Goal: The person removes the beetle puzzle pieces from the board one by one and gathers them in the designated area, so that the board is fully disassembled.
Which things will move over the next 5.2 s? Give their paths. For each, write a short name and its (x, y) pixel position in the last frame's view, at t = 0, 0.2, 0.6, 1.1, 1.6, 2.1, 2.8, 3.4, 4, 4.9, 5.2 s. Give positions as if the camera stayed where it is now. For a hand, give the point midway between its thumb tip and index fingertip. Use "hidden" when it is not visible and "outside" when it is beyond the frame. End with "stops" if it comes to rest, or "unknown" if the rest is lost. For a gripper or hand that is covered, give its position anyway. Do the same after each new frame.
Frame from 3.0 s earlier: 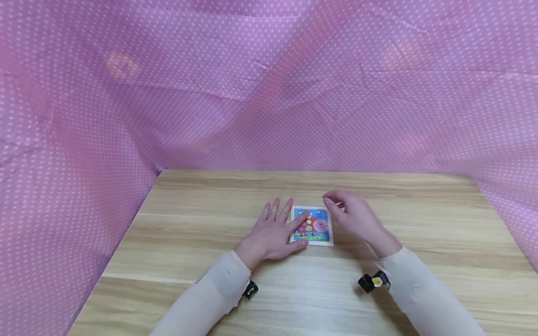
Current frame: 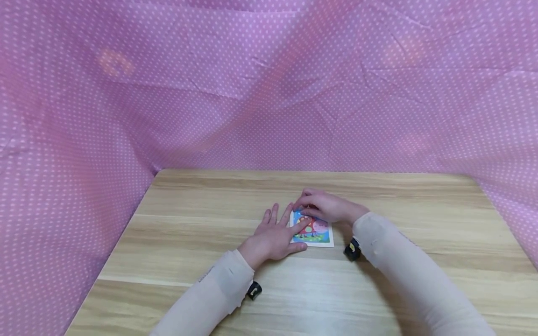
blue puzzle piece with yellow tab: (298, 215) (299, 215) (298, 215) (299, 214) (298, 214) (298, 213) (305, 208) (320, 204) (335, 203) stops
right hand: (294, 212) (293, 212) (293, 212) (294, 211) (293, 210) (292, 210) (301, 203) (317, 199) (330, 198) stops

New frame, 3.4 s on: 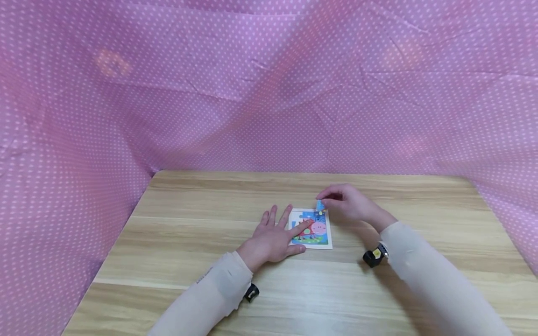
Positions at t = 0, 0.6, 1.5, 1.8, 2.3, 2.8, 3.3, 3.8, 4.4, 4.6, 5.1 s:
blue puzzle piece with yellow tab: (319, 206) (334, 205) (336, 203) (336, 203) (336, 204) (336, 203) (337, 204) (336, 204) (336, 206) hidden hidden
right hand: (316, 201) (329, 200) (331, 199) (332, 199) (332, 199) (332, 198) (332, 199) (331, 199) (323, 200) (316, 203) (304, 209)

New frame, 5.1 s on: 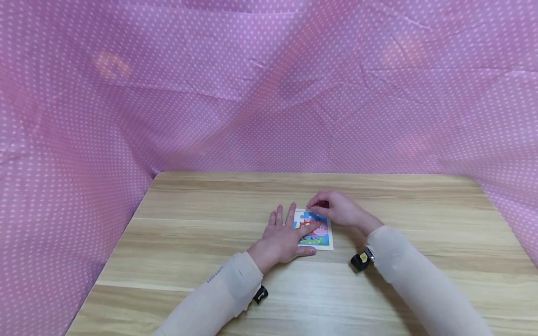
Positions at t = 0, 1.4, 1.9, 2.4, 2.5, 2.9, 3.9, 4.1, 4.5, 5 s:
blue puzzle piece with red edge: (309, 216) (308, 216) (307, 216) (306, 215) (307, 215) (307, 214) (326, 207) (330, 206) (338, 205) (348, 203)
right hand: (305, 210) (300, 216) (300, 214) (301, 211) (301, 211) (301, 208) (322, 202) (326, 202) (333, 201) (344, 200)

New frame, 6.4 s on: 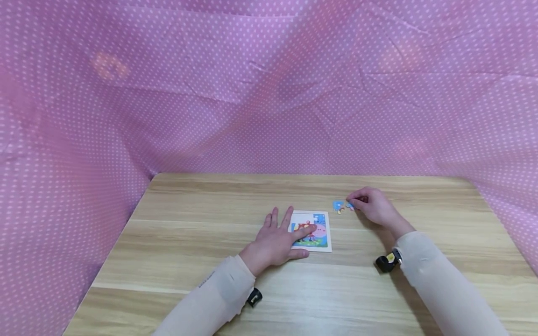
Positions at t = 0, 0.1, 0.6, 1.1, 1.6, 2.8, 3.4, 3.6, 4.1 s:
right hand: (345, 200) (346, 200) (347, 202) (346, 200) (336, 201) (313, 220) stops

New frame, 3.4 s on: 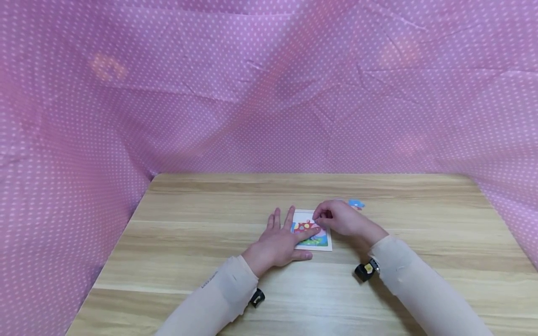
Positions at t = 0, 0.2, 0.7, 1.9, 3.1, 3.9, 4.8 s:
blue corner puzzle piece with antennae: hidden hidden hidden (321, 217) (344, 212) (366, 207) (372, 205)
right hand: (312, 220) (312, 220) (312, 219) (313, 213) (339, 205) (359, 200) (363, 199)

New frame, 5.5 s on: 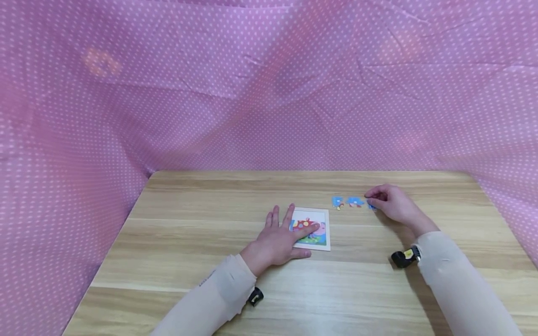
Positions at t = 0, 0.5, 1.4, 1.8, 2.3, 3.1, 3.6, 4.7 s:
right hand: (362, 199) (362, 196) (344, 198) (317, 207) (301, 213) (298, 218) stops

